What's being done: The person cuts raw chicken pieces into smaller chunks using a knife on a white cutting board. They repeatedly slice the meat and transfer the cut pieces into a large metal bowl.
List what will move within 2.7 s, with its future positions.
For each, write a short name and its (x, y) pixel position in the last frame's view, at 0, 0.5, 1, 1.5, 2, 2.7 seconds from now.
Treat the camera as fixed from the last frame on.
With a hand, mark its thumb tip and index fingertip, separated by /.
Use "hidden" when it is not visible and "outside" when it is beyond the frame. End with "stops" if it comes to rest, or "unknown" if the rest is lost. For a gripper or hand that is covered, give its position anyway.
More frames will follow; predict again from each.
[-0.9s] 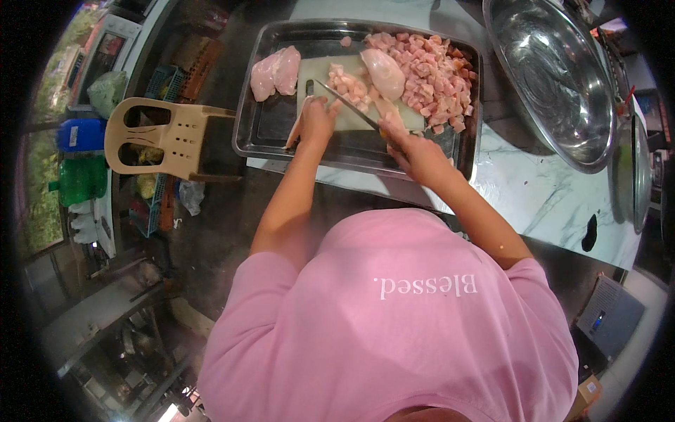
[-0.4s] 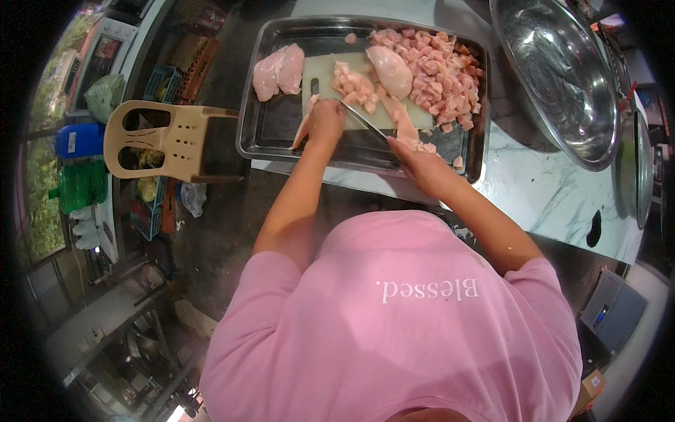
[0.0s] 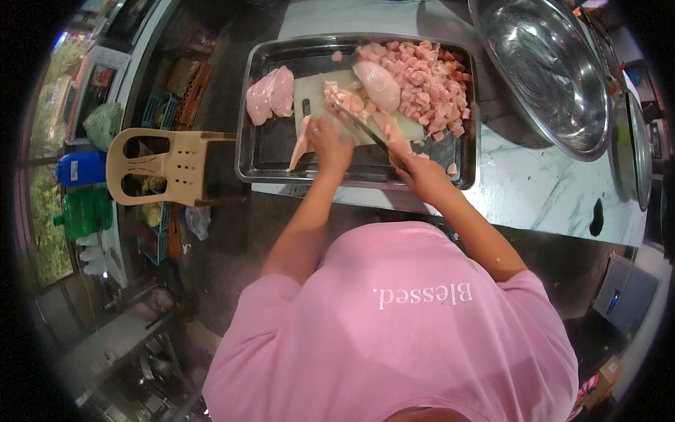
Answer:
kitchen knife with yellow and black handle: (369, 132) (437, 148) (448, 144) (422, 137) (407, 125) hidden
handful of diced raw chicken: (344, 100) (337, 63) (339, 58) (339, 58) (339, 58) hidden
left hand: (351, 134)/(327, 116) (347, 60)/(329, 51) (367, 103)/(359, 95) (312, 115)/(303, 105) (356, 135)/(345, 114) (269, 314)/(267, 312)
right hand: (402, 173)/(391, 146) (453, 198)/(456, 167) (459, 194)/(467, 163) (449, 175)/(449, 145) (433, 144)/(420, 115) (209, 261)/(191, 261)

